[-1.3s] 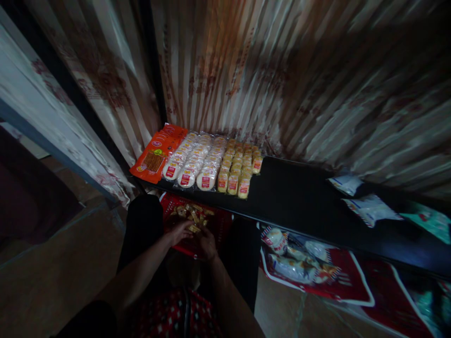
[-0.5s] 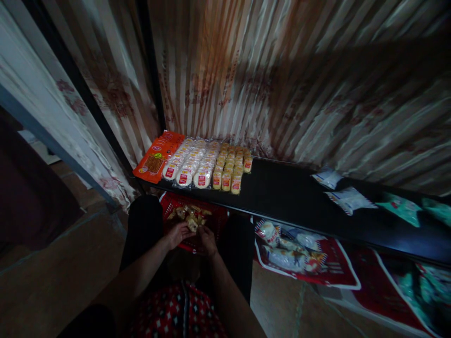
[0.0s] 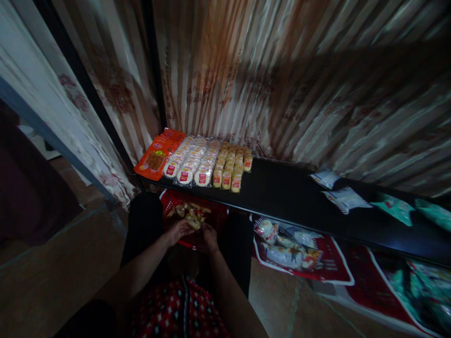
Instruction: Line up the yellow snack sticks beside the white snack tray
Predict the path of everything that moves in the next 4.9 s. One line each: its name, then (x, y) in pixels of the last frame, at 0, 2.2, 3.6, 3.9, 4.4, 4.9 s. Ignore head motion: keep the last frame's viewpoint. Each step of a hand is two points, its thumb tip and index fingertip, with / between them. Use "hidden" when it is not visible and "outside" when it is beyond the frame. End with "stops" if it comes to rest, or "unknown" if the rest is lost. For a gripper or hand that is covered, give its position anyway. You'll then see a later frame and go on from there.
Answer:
yellow snack packet with red label: (194, 223) (196, 225) (197, 217) (202, 216) (228, 210) (252, 200)
left hand: (188, 220)/(191, 223) (191, 227)/(193, 216) (194, 220)/(192, 215) (201, 218)/(198, 212) (222, 216)/(224, 210) (244, 211)/(250, 202)
right hand: (201, 222)/(200, 224) (205, 221)/(205, 223) (200, 222)/(200, 226) (204, 221)/(206, 225) (230, 217)/(230, 219) (253, 206)/(253, 206)

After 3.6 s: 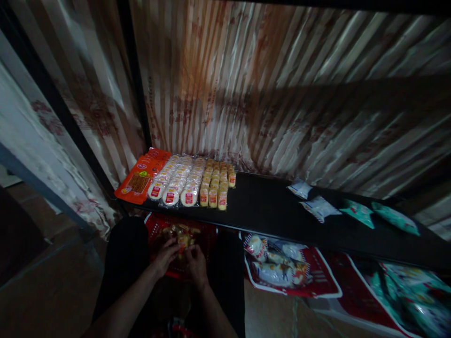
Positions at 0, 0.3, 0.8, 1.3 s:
yellow snack packet with red label: (184, 241) (189, 240) (215, 231) (237, 218)
left hand: (181, 244)/(179, 239) (188, 243)/(185, 235) (209, 238)/(211, 231) (231, 231)/(235, 220)
right hand: (187, 247)/(188, 251) (192, 246)/(194, 250) (218, 239)/(218, 240) (238, 224)/(240, 224)

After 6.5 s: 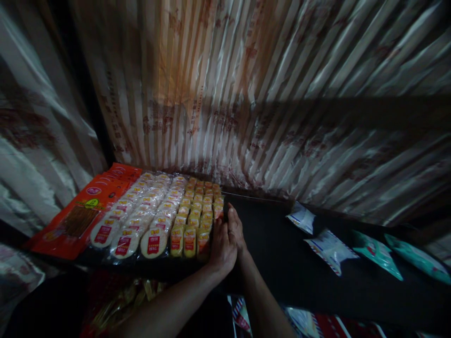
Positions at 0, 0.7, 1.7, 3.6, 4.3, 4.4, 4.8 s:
yellow snack packet with red label: hidden hidden hidden (136, 328) (140, 328) (142, 327) (147, 323)
left hand: (232, 230)/(233, 215) (225, 291)/(231, 284) outside/(169, 331) (134, 325)/(138, 318) (134, 312)/(137, 313) (133, 312)/(137, 316) (130, 313)/(136, 320)
right hand: (231, 210)/(227, 205) (235, 251)/(225, 251) (167, 303)/(160, 311) (149, 332)/(150, 322) unknown

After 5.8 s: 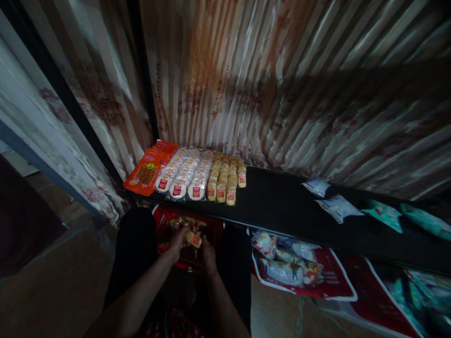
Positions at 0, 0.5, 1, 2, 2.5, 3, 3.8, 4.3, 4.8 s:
yellow snack packet with red label: (193, 239) (192, 238) (195, 237) (197, 236) (196, 235) (195, 236) (193, 238) (198, 231) (210, 229)
left hand: (189, 228)/(190, 230) (187, 227)/(190, 230) (194, 235)/(194, 233) (197, 237)/(197, 234) (198, 235)/(195, 233) (192, 237)/(194, 235) (191, 240)/(194, 237) (197, 235)/(197, 234) (205, 231)/(205, 228)

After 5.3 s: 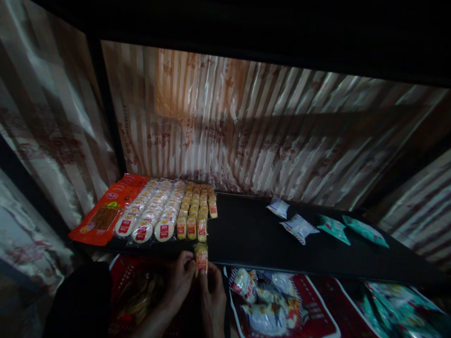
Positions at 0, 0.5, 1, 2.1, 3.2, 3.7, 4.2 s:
yellow snack packet with red label: (202, 259) (218, 243) (220, 230) (216, 213) stops
left hand: (194, 261)/(196, 260) (212, 251)/(214, 243) (220, 239)/(219, 231) (232, 223)/(229, 214) (233, 221)/(229, 208) (231, 222)/(227, 208) (223, 224)/(222, 210)
right hand: (204, 270)/(204, 265) (220, 251)/(221, 245) (223, 236)/(221, 234) (218, 221)/(216, 217) (217, 220)/(217, 210) unknown

